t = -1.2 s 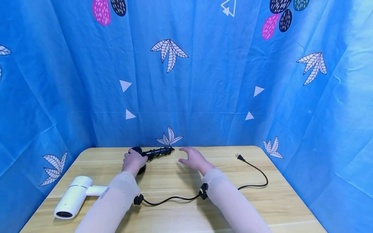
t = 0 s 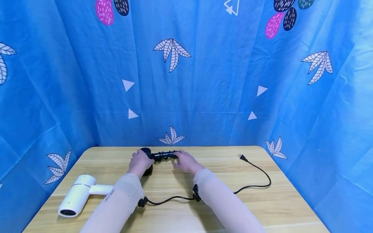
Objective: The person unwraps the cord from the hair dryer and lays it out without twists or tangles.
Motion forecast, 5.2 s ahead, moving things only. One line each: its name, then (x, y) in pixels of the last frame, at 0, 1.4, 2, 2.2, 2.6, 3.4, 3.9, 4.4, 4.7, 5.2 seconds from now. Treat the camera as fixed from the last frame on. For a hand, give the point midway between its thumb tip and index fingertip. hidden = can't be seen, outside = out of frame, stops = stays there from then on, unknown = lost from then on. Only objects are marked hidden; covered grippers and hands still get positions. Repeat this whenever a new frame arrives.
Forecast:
black hair dryer with cord: (155, 157) (160, 159) (163, 160) (163, 160) (163, 161) (165, 162) (166, 161) (167, 160) stops
left hand: (143, 157) (149, 159) (151, 159) (151, 160) (152, 162) (154, 162) (155, 160) (156, 159) stops
right hand: (171, 159) (176, 162) (176, 164) (176, 165) (176, 166) (179, 168) (180, 167) (182, 167) stops

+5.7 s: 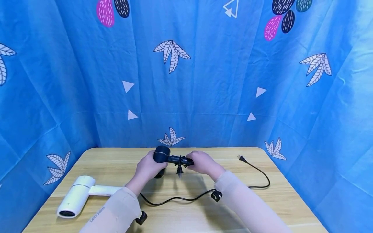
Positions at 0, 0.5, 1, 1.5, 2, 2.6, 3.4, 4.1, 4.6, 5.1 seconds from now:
right hand: (184, 165) (185, 163) (186, 162) (183, 161) (179, 163) (177, 162) (179, 163) (182, 161) (184, 156) (182, 154)

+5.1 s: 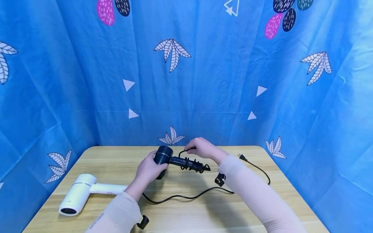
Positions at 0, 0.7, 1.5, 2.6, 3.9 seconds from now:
right hand: (183, 152) (186, 154) (183, 164) (172, 177) (180, 170)

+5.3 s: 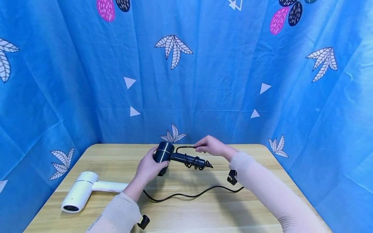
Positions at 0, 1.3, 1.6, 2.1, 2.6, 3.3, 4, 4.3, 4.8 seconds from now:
right hand: (192, 149) (197, 170) (194, 174) (192, 183) (190, 184) (192, 175) (194, 154) (195, 150) (197, 150)

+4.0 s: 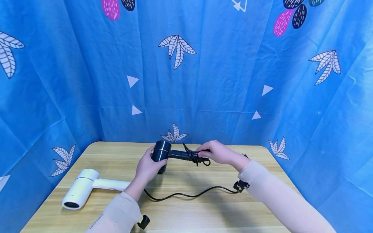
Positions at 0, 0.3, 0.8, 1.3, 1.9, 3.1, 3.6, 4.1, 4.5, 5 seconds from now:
right hand: (195, 154) (197, 150) (198, 150) (199, 156) (201, 165) (197, 173) (198, 170) (200, 161) (205, 150) (212, 149)

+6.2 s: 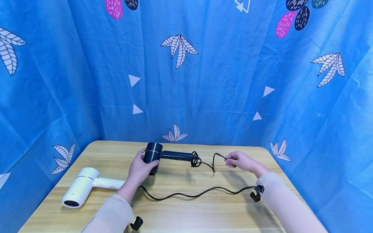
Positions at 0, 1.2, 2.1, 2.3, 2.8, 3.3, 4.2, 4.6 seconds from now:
right hand: (224, 163) (235, 169) (234, 169) (234, 169) (235, 167) (234, 164) (220, 160) (212, 160)

